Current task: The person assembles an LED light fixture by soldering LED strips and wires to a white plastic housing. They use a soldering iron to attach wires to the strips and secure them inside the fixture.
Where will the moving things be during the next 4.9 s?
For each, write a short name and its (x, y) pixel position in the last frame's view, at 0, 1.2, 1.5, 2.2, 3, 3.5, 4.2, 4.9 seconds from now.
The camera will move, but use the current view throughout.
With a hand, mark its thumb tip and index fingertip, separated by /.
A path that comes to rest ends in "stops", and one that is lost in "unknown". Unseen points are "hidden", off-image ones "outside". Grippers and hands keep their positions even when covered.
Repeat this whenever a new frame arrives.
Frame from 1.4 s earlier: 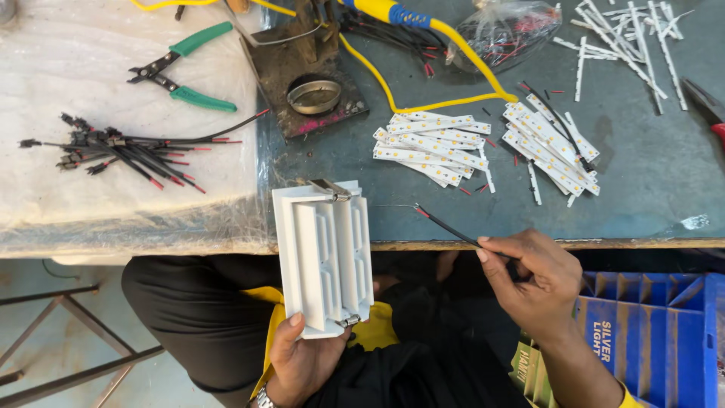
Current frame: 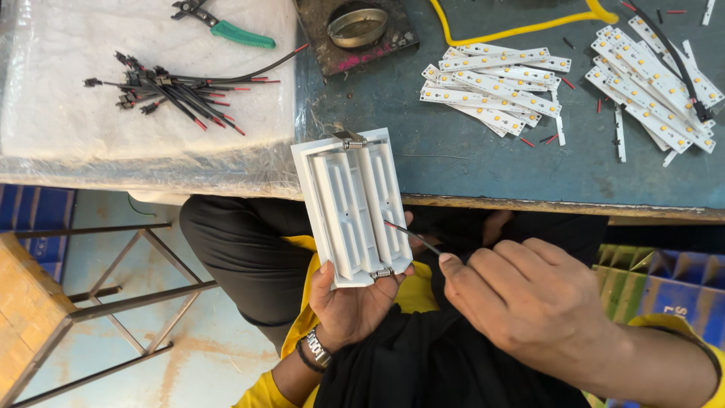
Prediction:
white plastic light housing: (352, 209) (344, 210) (436, 161) (488, 129) (441, 151) (439, 152) (435, 152) (431, 150)
black connector wire with red tip: (433, 248) (425, 256) (568, 230) (638, 173) (558, 247) (542, 225) (522, 203) (506, 161)
left hand: (323, 262)/(376, 207) (336, 288)/(368, 217) (408, 245)/(432, 183) (441, 203)/(494, 171) (371, 191)/(469, 166) (372, 188)/(467, 173) (371, 188)/(462, 171) (370, 184)/(462, 161)
right hand: (451, 268)/(455, 260) (454, 290)/(446, 270) (562, 256)/(548, 220) (665, 186)/(680, 175) (525, 239)/(547, 235) (515, 217)/(526, 215) (501, 205)/(499, 199) (493, 175)/(483, 167)

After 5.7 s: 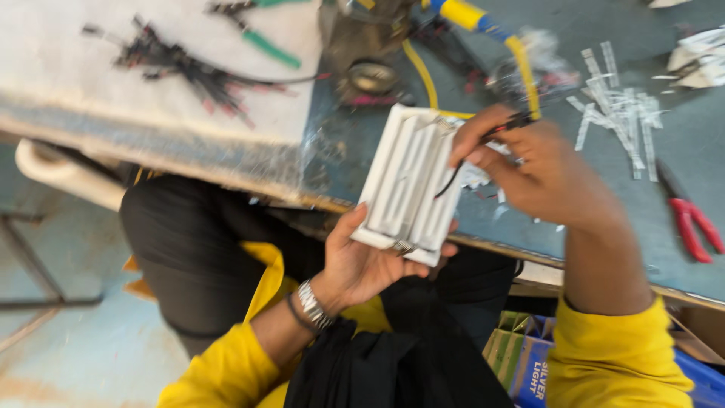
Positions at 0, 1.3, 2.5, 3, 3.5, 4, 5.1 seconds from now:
white plastic light housing: (412, 185) (473, 183) (352, 175) (375, 196) (428, 217) (418, 217) (403, 224)
black connector wire with red tip: (476, 145) hidden (380, 198) (415, 225) (462, 249) (453, 245) (432, 253)
black connector wire with red tip: (564, 164) (564, 164) (564, 164) hidden hidden hidden (503, 276)
left hand: (359, 199)/(434, 196) (411, 213)/(464, 220) (304, 223)/(374, 186) (342, 236)/(405, 221) (393, 258)/(438, 242) (385, 252)/(433, 240) (356, 244)/(418, 246)
right hand: (471, 155)/(465, 152) (495, 218)/(501, 210) (607, 188)/(608, 186) (571, 166)/(570, 165) unknown

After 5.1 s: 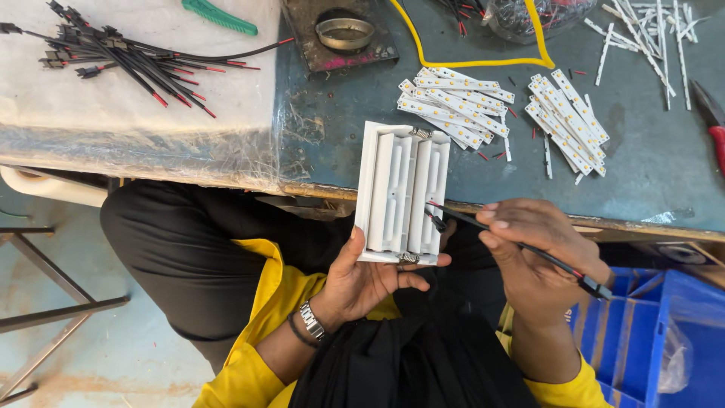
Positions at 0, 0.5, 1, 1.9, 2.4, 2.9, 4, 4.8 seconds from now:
white plastic light housing: (402, 194) (395, 198) (397, 197) (396, 197) (398, 194) (408, 182) (421, 173) (470, 182)
black connector wire with red tip: (436, 221) (425, 228) (427, 227) (422, 223) hidden hidden hidden (399, 186)
black connector wire with red tip: (515, 240) (468, 236) (458, 209) (443, 180) (424, 201) (456, 217) (428, 208) (489, 224)
left hand: (353, 223)/(421, 214) (342, 222)/(412, 218) (345, 218)/(414, 215) (341, 218)/(410, 211) (350, 220)/(418, 217) (368, 224)/(422, 204) (386, 227)/(421, 211) (429, 254)/(455, 212)
right hand: (477, 227)/(496, 221) (430, 233)/(439, 226) (422, 221)/(421, 210) (409, 201)/(405, 186) (400, 212)/(397, 196) (425, 216)/(423, 195) (449, 234)/(447, 231) (517, 203)/(541, 142)

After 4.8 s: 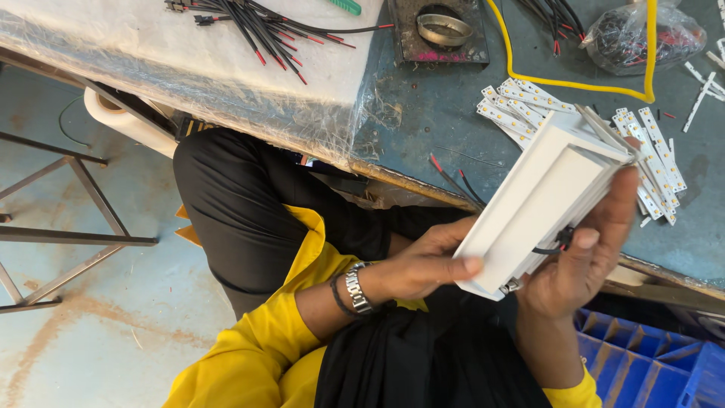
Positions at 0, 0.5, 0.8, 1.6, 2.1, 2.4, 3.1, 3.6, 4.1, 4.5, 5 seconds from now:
white plastic light housing: (542, 202) (498, 145) (462, 108) (415, 112) (407, 115) stops
black connector wire with red tip: (471, 189) (423, 107) (382, 84) (378, 78) (391, 49) stops
black connector wire with red tip: (546, 249) (427, 138) (374, 76) (403, 95) (416, 114) (441, 144) (441, 146) (424, 161) (426, 166) (434, 164) (444, 161)
round metal flux tin: (444, 29) (444, 29) (444, 29) (444, 29) (444, 29) (444, 29) (444, 29) (444, 29) (491, 33) (553, 138) (535, 158)
left hand: (476, 265)/(507, 230) (452, 167)/(476, 170) (414, 130)/(426, 123) (410, 116)/(408, 102) (429, 113)/(435, 91) (460, 150)/(466, 144) (464, 162)/(461, 157) (439, 168)/(440, 165) (444, 173)/(447, 167) (447, 168)/(443, 168) (465, 163)/(457, 164)
right hand: (585, 234)/(624, 179) (500, 175)/(517, 141) (453, 162)/(477, 115) (470, 164)/(479, 128) (441, 175)/(445, 148) (497, 161)/(505, 132) (482, 154)/(485, 146) (461, 67)/(471, 37) (488, 80)/(508, 63) (511, 179)/(540, 178) (492, 197)/(560, 175)

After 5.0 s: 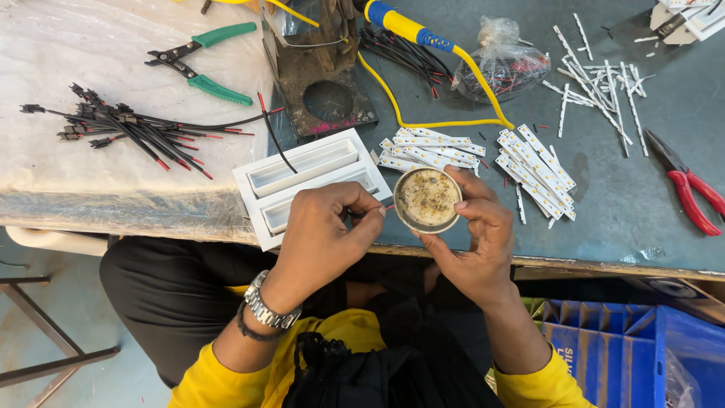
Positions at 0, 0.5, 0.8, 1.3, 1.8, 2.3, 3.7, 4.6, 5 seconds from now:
round metal flux tin: (428, 199) (435, 201) (435, 203) (434, 205) (436, 205) (436, 205) (439, 209) stops
right hand: (418, 232)/(461, 204) (425, 234)/(471, 194) (427, 235)/(472, 193) (429, 236)/(465, 200) (430, 236)/(467, 203) (428, 236)/(466, 203) (432, 240)/(469, 208) stops

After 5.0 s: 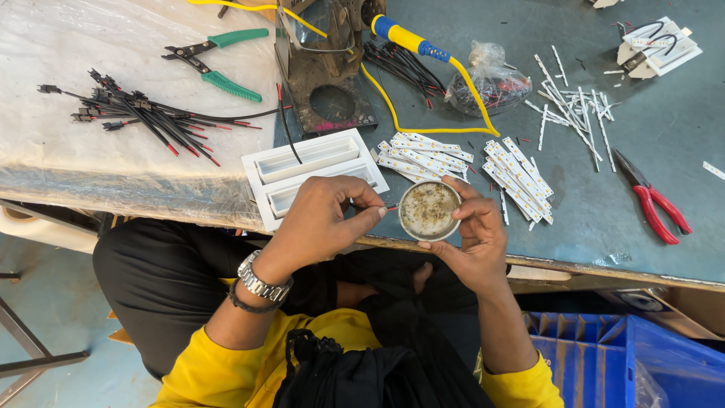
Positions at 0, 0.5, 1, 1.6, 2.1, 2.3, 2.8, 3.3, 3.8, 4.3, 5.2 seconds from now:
black connector wire with red tip: (362, 207) (365, 211) (365, 210) (368, 210) (357, 236) (360, 234) (356, 224) (356, 212) (317, 192) (323, 179) (296, 187)
round metal flux tin: (429, 211) (429, 207) (429, 210) (443, 205) (371, 102) (360, 98) stops
white LED strip: hidden hidden hidden hidden hidden hidden hidden hidden hidden (449, 169) (388, 182)
left hand: (379, 213)/(377, 206) (379, 218)/(380, 209) (381, 217)/(380, 209) (384, 214)/(383, 208) (363, 242)/(366, 230) (369, 237)/(370, 228) (366, 230)/(365, 225) (365, 220)/(363, 208) (320, 192)/(311, 184) (324, 181)/(323, 166) (298, 192)/(296, 184)
right hand: (424, 244)/(457, 213) (426, 241)/(455, 208) (428, 242)/(455, 209) (438, 239)/(467, 204) (379, 131)/(393, 101) (365, 124)/(378, 96) (385, 143)/(387, 97) (456, 172)/(459, 154) (443, 194)/(445, 165) (457, 187)/(465, 156) (403, 200)/(407, 174)

